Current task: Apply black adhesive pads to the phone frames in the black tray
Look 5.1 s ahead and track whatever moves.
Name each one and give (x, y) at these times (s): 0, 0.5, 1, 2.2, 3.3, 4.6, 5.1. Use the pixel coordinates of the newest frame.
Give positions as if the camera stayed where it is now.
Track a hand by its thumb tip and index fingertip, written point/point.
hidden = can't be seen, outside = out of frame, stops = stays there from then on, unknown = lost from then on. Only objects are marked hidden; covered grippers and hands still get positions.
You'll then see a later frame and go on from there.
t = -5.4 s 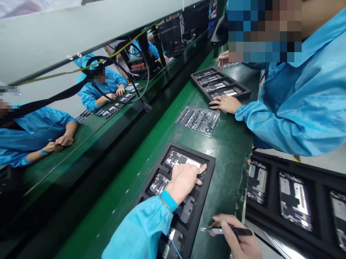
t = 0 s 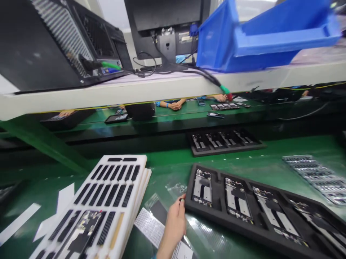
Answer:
black foam tray of phone frames: (259, 207) (251, 204) stops
black tweezers: hidden hidden hidden (159, 210) (170, 175) (169, 181) (179, 193)
small black plastic phone part: hidden hidden hidden (140, 236) (145, 213) (153, 201) (160, 208)
left hand: (182, 201)/(185, 196) (166, 245)/(180, 215) (141, 258)/(153, 222) (142, 225)/(150, 217) (146, 214)/(152, 204) (155, 199)/(158, 194) (165, 208)/(168, 203)

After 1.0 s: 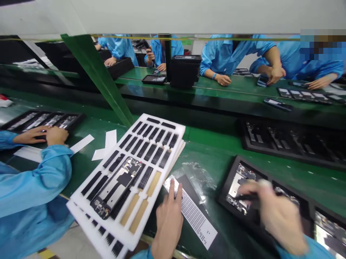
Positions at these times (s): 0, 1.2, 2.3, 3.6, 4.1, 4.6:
black tweezers: hidden (203, 186) (216, 155) (215, 161) (239, 183) (258, 198)
small black plastic phone part: hidden (178, 198) (180, 178) (189, 172) (209, 186) (223, 201)
left hand: (167, 208)/(179, 185) (182, 190)/(187, 186) (182, 180)/(187, 173) (193, 171)/(195, 167) (217, 190)/(219, 186) (229, 198)/(233, 194)

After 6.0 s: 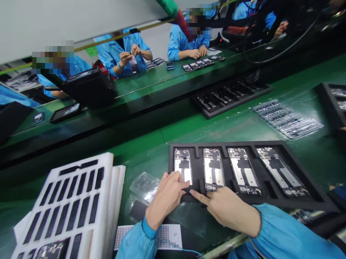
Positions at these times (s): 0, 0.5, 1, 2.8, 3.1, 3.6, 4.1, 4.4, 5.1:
black tweezers: hidden hidden hidden (193, 212) (195, 210) (201, 188) (143, 178) (138, 193) (139, 197)
stack of small black plastic phone parts: (99, 178) (99, 178) (99, 178) (93, 211) (97, 203) (114, 214) (132, 225) (143, 231) (132, 231)
left hand: (183, 191)/(189, 188) (184, 189)/(189, 193) (183, 184)/(187, 189) (90, 216)/(89, 209) (94, 207)/(95, 208) unknown
right hand: (210, 202)/(192, 191) (212, 195)/(193, 187) (215, 195)/(195, 187) (193, 206)/(180, 206) (197, 209)/(181, 206) (191, 188)/(186, 190) (139, 168)/(146, 179) (133, 193)/(138, 196) (135, 194)/(140, 198)

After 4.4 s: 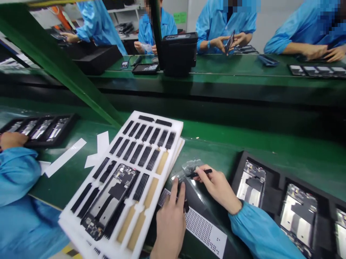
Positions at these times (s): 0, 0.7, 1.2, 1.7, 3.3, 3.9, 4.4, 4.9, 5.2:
black tweezers: (200, 173) (206, 179) (214, 208) (216, 212) (234, 173) (206, 160) (204, 161) (218, 165) (241, 187)
stack of small black plastic phone parts: (185, 205) (179, 199) (179, 221) (181, 226) (176, 196) (194, 182) (194, 182) (189, 179) (206, 192)
left hand: (172, 211)/(183, 184) (185, 198)/(184, 186) (167, 200)/(184, 203) (169, 205)/(185, 205) (181, 190)/(180, 183) (181, 188)/(187, 167) (182, 187)/(188, 168) (194, 178)/(193, 177) (211, 193)/(213, 192)
right hand: (197, 170)/(195, 174) (208, 175)/(201, 179) (212, 201)/(200, 204) (217, 207)/(204, 203) (227, 171)/(220, 168) (206, 157)/(201, 160) (203, 158)/(199, 162) (222, 160)/(213, 164) (246, 180)/(232, 183)

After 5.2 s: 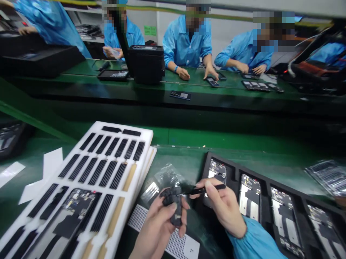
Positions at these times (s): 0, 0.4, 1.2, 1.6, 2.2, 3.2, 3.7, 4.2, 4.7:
black tweezers: (203, 190) (218, 202) (242, 218) (311, 231) (338, 249) (340, 249) (337, 249) (337, 247) (242, 179)
stack of small black plastic phone parts: (172, 204) (184, 214) (195, 219) (240, 228) (251, 224) (249, 224) (225, 219) (199, 214) (169, 208)
left hand: (177, 203)/(181, 201) (188, 213)/(192, 210) (197, 215)/(195, 208) (236, 235)/(244, 227) (241, 221)/(260, 220) (239, 215)/(254, 219) (241, 216)/(253, 221) (244, 192)/(241, 183) (163, 210)/(158, 203)
right hand: (206, 183)/(196, 188) (219, 195)/(206, 202) (246, 206)/(228, 201) (332, 232)/(310, 224) outside/(327, 240) outside/(330, 243) outside/(328, 240) outside/(331, 240) (246, 173)/(229, 174)

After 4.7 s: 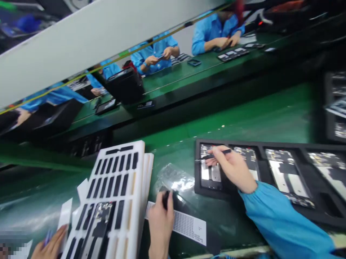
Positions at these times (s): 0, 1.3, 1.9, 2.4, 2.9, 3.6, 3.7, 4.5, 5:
black tweezers: (215, 155) (164, 177) (169, 190) (169, 196) (169, 194) (169, 164) (169, 164) (170, 166) (174, 182)
stack of small black plastic phone parts: (165, 197) (169, 201) (150, 212) (151, 215) (150, 215) (155, 191) (156, 190) (153, 191) (157, 200)
left hand: (157, 200)/(156, 196) (162, 217)/(165, 192) (154, 205)/(158, 199) (156, 209)/(159, 203) (149, 208)/(158, 201) (159, 200)/(163, 180) (160, 197)/(164, 178) (155, 186)/(159, 186) (159, 199)/(163, 194)
right hand: (212, 149)/(207, 154) (160, 175)/(163, 179) (165, 185)/(164, 189) (164, 190)/(162, 193) (165, 191)/(165, 197) (165, 161)/(168, 165) (164, 162)/(168, 165) (168, 161)/(167, 166) (171, 178)/(168, 183)

